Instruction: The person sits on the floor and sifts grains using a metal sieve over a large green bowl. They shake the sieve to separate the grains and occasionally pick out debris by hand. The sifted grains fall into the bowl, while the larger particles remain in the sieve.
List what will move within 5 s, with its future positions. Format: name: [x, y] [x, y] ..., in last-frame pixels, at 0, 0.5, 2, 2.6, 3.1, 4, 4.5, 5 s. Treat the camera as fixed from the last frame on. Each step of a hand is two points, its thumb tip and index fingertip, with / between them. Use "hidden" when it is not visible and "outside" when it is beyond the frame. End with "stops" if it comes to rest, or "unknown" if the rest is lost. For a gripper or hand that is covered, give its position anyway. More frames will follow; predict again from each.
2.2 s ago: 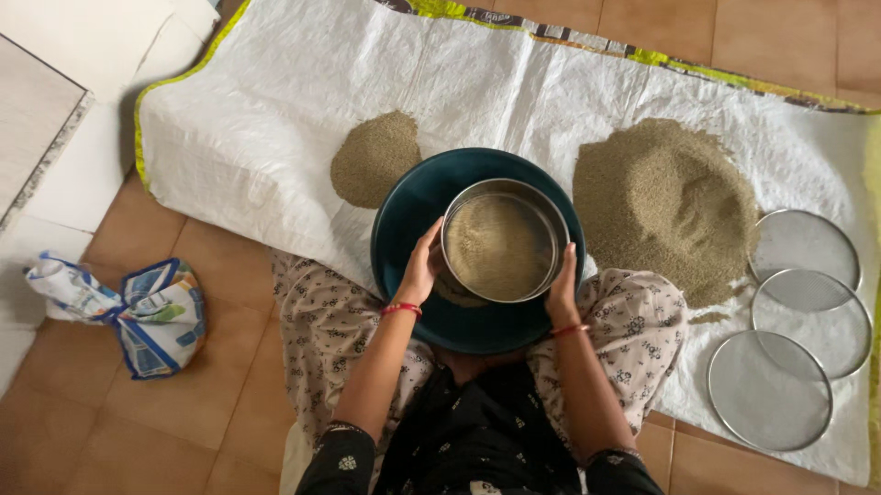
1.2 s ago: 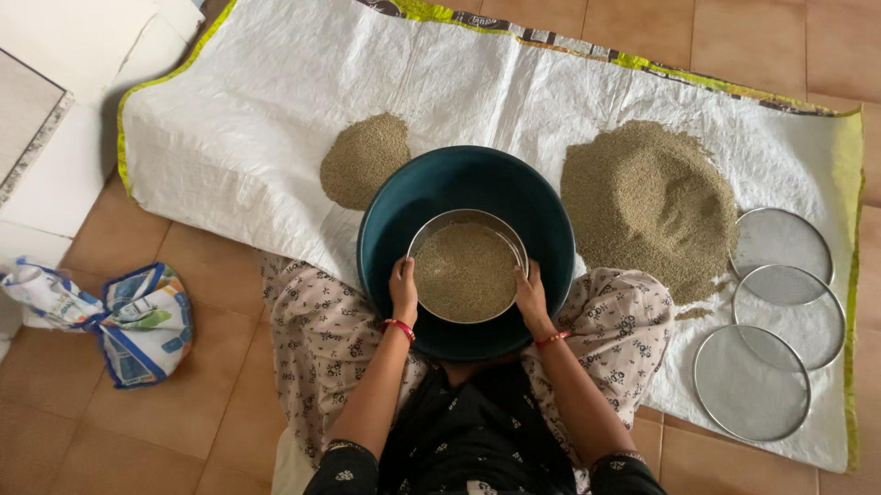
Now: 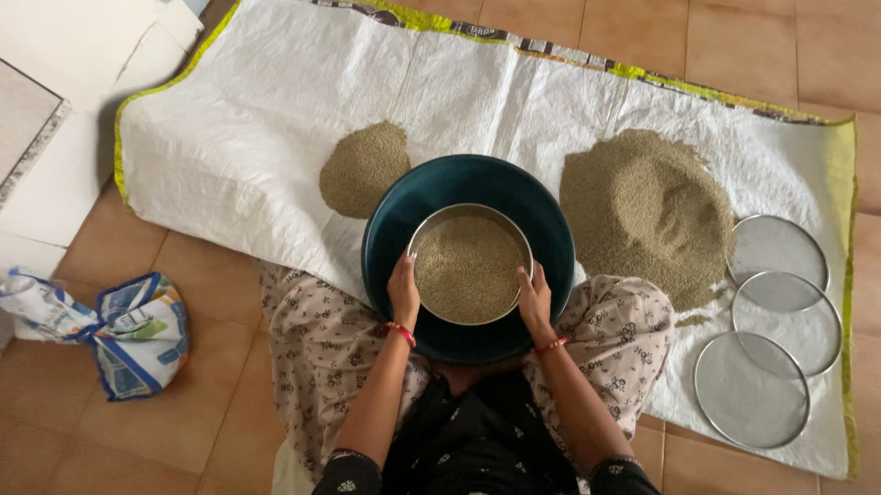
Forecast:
round metal sieve: [469, 264] [468, 266] [474, 257] [475, 280] [474, 237] [471, 261] stops
left hand: [407, 260]/[409, 248] [405, 257]/[410, 245] [418, 251]/[411, 237] [422, 259]/[426, 242] [444, 273]/[416, 247] [420, 268]/[413, 245] [418, 260]/[410, 242] [417, 276]/[409, 242]
right hand: [522, 268]/[531, 256] [521, 273]/[526, 262] [526, 267]/[533, 254] [533, 274]/[524, 257] [496, 282]/[524, 257] [523, 287]/[533, 248] [524, 280]/[532, 250] [522, 278]/[533, 248]

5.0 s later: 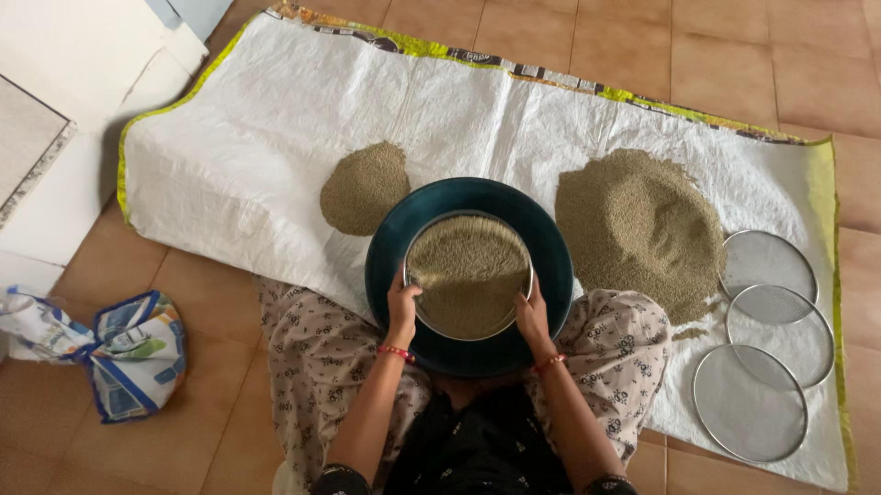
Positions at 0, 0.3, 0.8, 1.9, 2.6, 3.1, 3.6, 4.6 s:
round metal sieve: [468, 275] [462, 283] [467, 285] [471, 284] [469, 278] [445, 285] [472, 275] [480, 278]
left hand: [417, 293]/[409, 262] [417, 299]/[407, 268] [419, 297]/[413, 269] [422, 294]/[416, 268] [393, 280]/[407, 264] [387, 282]/[398, 269] [400, 281]/[413, 261] [404, 274]/[420, 261]
right hand: [519, 295]/[529, 267] [515, 297]/[525, 271] [518, 303]/[528, 277] [517, 299]/[525, 273] [542, 287]/[525, 268] [528, 288]/[504, 278] [556, 282]/[525, 273] [552, 282]/[528, 273]

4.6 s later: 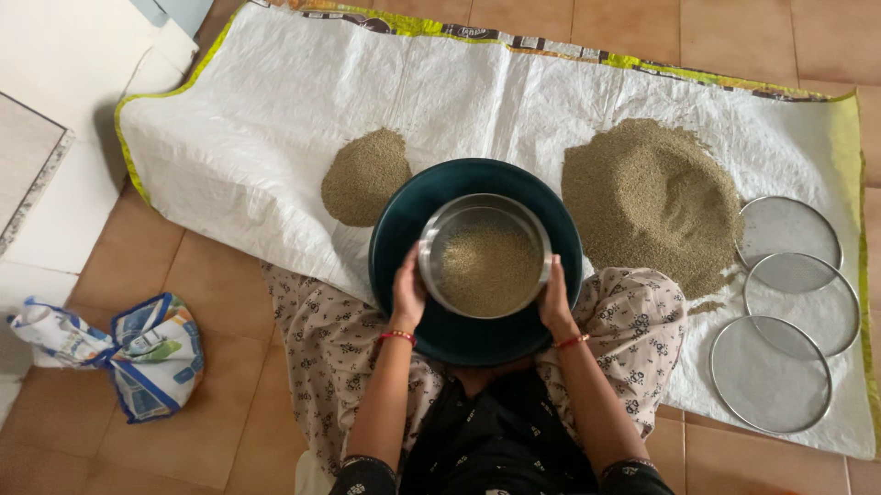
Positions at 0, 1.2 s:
round metal sieve: [485, 256] [505, 253]

